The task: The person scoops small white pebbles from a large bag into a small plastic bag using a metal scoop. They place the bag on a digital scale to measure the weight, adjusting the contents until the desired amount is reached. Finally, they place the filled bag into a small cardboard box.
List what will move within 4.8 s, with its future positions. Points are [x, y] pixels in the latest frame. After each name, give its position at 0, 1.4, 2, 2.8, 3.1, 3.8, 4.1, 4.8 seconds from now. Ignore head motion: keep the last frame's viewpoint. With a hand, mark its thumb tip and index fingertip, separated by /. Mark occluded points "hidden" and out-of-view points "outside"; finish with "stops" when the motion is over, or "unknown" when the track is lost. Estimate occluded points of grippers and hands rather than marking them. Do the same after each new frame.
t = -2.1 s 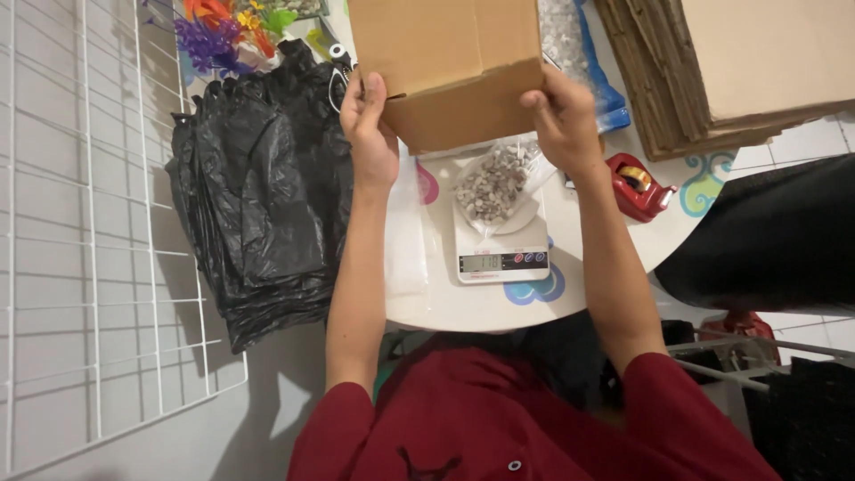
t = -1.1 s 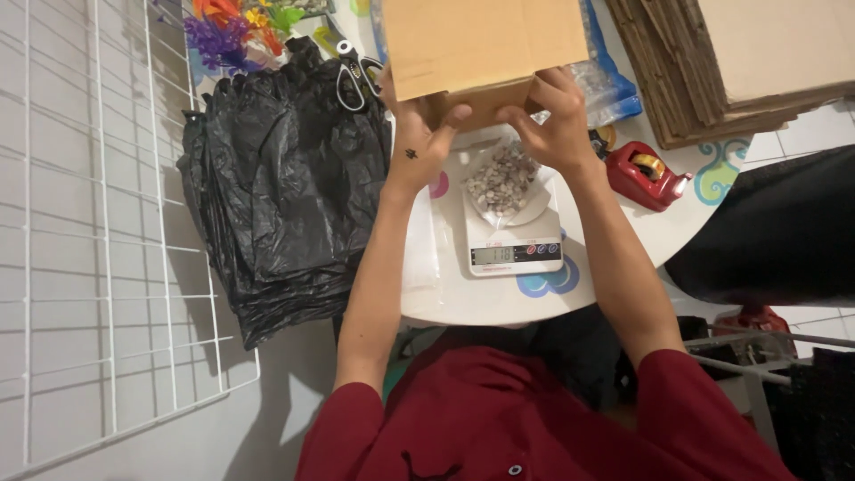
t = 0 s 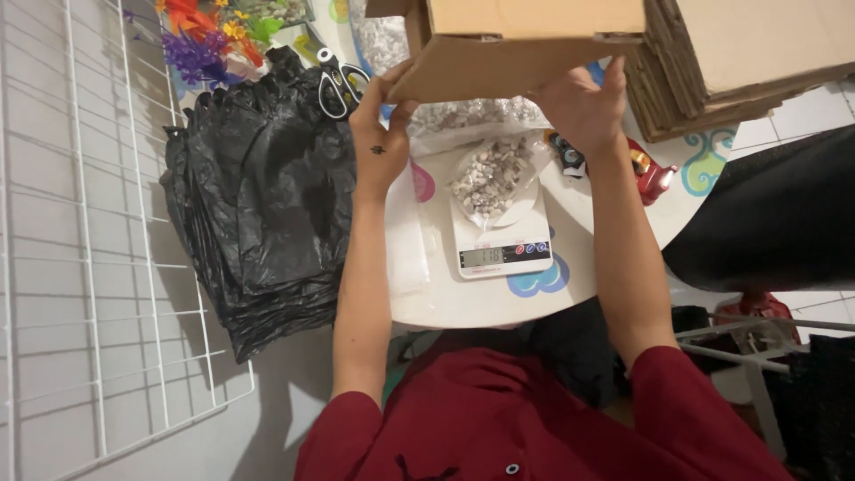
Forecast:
small brown cardboard box: [514, 43] [460, 83] [460, 80] [419, 80] [432, 72] [440, 63] [451, 69] [471, 70]
left hand: [410, 94]/[414, 80] [414, 122]/[424, 102] [429, 111]/[422, 97] [395, 110]/[399, 81] [386, 114]/[399, 89] [436, 110]/[357, 64] [439, 115]/[358, 58] [471, 146]/[408, 63]
right hand: [614, 62]/[528, 25] [557, 62]/[534, 61] [530, 65]/[538, 44] [515, 103]/[503, 80] [515, 97]/[507, 70] [484, 104]/[463, 122] [474, 118]/[488, 80] [512, 88]/[549, 49]

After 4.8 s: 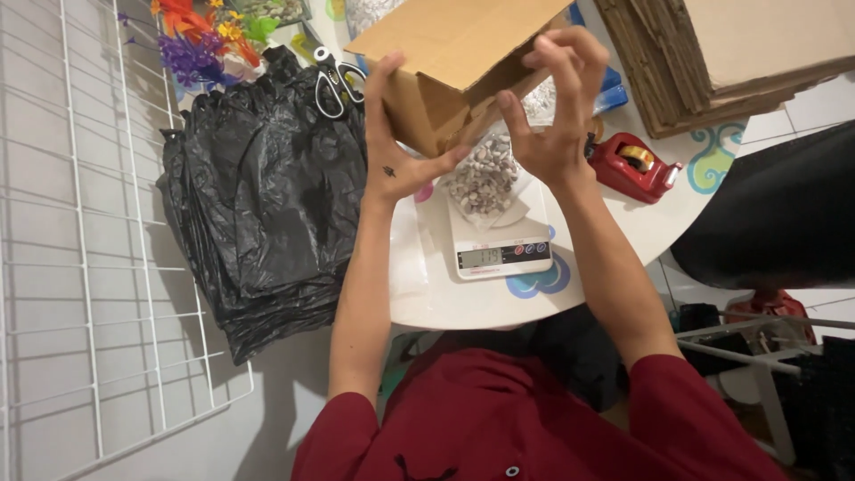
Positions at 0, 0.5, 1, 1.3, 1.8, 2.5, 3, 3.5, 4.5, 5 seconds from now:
small brown cardboard box: [461, 67] [458, 66] [462, 66] [459, 67] [478, 71] [467, 64] [468, 64] [463, 73] [342, 121] [398, 190]
left hand: [464, 145]/[397, 62] [442, 141]/[364, 53] [443, 150]/[360, 53] [436, 148]/[354, 49] [476, 174]/[415, 78] [410, 127]/[347, 55] [393, 113]/[358, 73] [402, 123]/[384, 67] [261, 83]/[208, 54] [335, 121]/[308, 91]
right hand: [504, 85]/[540, 44] [555, 56]/[547, 28] [579, 39]/[571, 35] [570, 46]/[567, 34] [530, 65]/[568, 37] [581, 38]/outside [592, 45]/outside [561, 64]/[573, 4] [439, 162]/[477, 119] [423, 257]/[451, 217]

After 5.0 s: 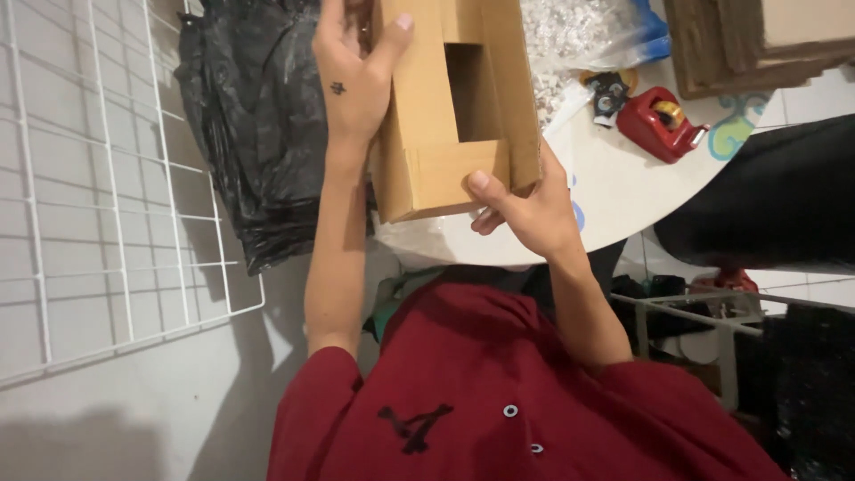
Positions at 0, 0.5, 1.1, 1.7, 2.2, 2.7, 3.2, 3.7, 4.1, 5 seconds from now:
small brown cardboard box: [454, 100] [442, 110] [433, 110] [423, 111] [432, 104] [443, 103] [447, 103] [434, 113] stops
left hand: [401, 12]/outside [418, 120]/[420, 104] [447, 158]/[446, 146] [406, 132]/[418, 81] [411, 85]/outside [407, 44]/outside [403, 59]/[427, 39] [438, 42]/[450, 24] [420, 56]/[455, 13] [433, 49]/outside
right hand: [472, 173]/[496, 139] [451, 185]/[489, 137] [466, 227]/[482, 93] [429, 213]/[451, 109] [451, 115]/[458, 94] [483, 44]/[508, 34] [490, 41]/[462, 26] [469, 56]/[457, 52] [456, 61]/[440, 16] [438, 77]/[478, 30]

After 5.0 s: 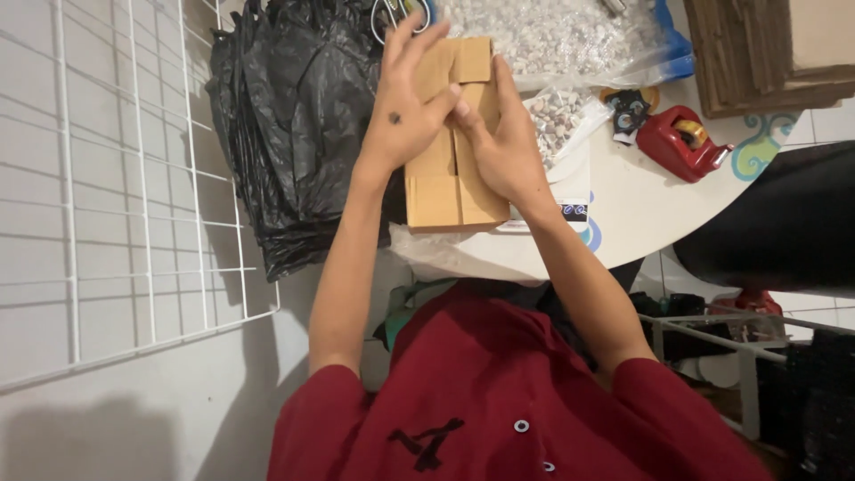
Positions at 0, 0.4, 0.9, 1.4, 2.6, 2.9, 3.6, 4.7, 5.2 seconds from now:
small brown cardboard box: [457, 134] [458, 130] [474, 132] [512, 115] [494, 82] [459, 115] [433, 152] [455, 168] [474, 170]
left hand: [456, 72]/[450, 21] [447, 91]/[407, 29] [409, 103]/[404, 59] [508, 108]/[437, 19] [471, 136]/[368, 40] [460, 188]/[425, 169] [446, 247]/[433, 201] [436, 235]/[439, 256] [446, 247]/[449, 259]
right hand: [460, 99]/[501, 53] [467, 98]/[505, 53] [497, 99]/[531, 47] [550, 84]/[599, 20] [576, 142]/[600, 80] [514, 196]/[542, 155] [485, 237]/[466, 197] [460, 187]/[456, 190] [466, 190]/[468, 200]

